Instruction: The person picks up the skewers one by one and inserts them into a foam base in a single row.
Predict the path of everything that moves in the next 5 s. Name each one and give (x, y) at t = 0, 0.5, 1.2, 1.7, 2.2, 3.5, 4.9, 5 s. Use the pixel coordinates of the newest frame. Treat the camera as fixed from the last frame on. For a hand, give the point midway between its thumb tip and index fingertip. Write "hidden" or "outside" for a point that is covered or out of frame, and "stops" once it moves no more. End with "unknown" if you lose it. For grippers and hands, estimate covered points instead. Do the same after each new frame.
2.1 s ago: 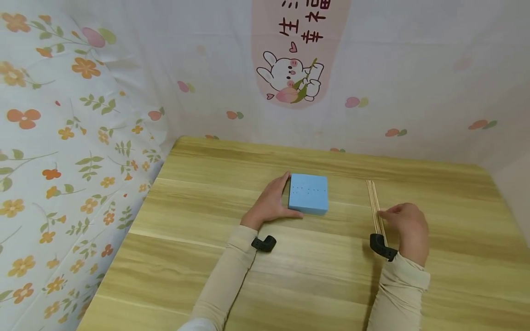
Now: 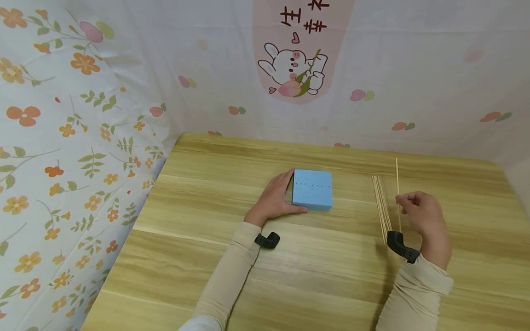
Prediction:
thin bamboo skewer: (398, 195) (348, 146) (306, 157) stops
right hand: (401, 199) (347, 154) (306, 162) (302, 167) (301, 167) (394, 213) stops

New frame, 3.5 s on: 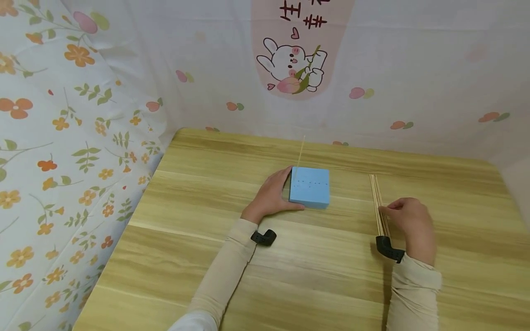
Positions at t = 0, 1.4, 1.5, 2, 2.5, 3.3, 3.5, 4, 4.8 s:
thin bamboo skewer: (382, 210) (384, 208) (384, 209) (375, 171) (317, 157) (305, 161) stops
right hand: (390, 212) (390, 214) (392, 214) (380, 176) (320, 157) (307, 164) stops

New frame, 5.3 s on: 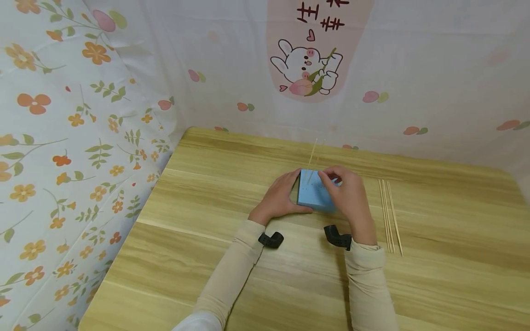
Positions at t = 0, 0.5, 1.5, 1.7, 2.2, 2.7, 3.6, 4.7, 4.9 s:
thin bamboo skewer: hidden hidden (393, 217) (391, 216) (390, 215) (390, 216) (388, 216) (398, 192) (384, 174)
right hand: (323, 174) (384, 200) (397, 219) (396, 220) (396, 221) (396, 221) (394, 222) (403, 202) (390, 185)

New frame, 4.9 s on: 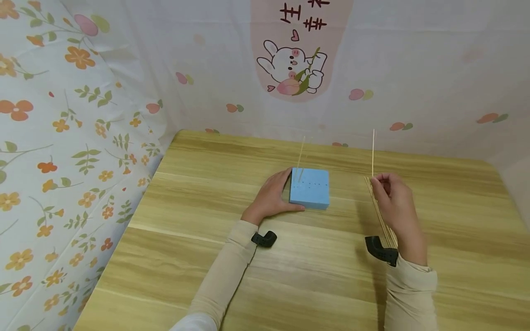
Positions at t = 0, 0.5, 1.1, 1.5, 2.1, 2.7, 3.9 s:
thin bamboo skewer: (373, 169) (342, 141) (314, 159) stops
right hand: (378, 180) (339, 150) (311, 168) (311, 167) (311, 169) (309, 169) (369, 195)

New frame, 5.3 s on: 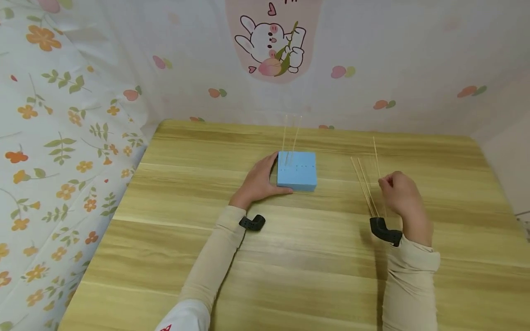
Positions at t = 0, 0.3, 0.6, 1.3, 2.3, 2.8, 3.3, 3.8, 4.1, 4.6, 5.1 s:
thin bamboo skewer: hidden (357, 142) (321, 123) (308, 135) (301, 140) stops

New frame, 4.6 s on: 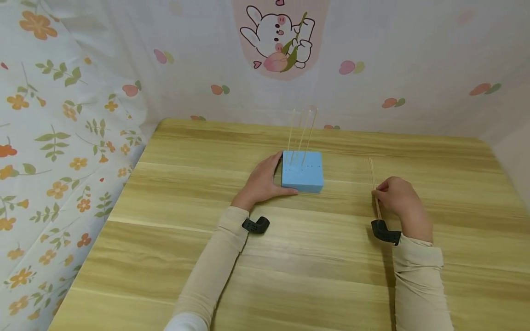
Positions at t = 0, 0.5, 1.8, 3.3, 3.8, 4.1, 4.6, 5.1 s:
thin bamboo skewer: (376, 194) (374, 191) (358, 148) (316, 142) stops
right hand: (381, 193) (380, 195) (361, 154) (315, 151) (314, 151) (316, 149) (366, 177) (380, 200)

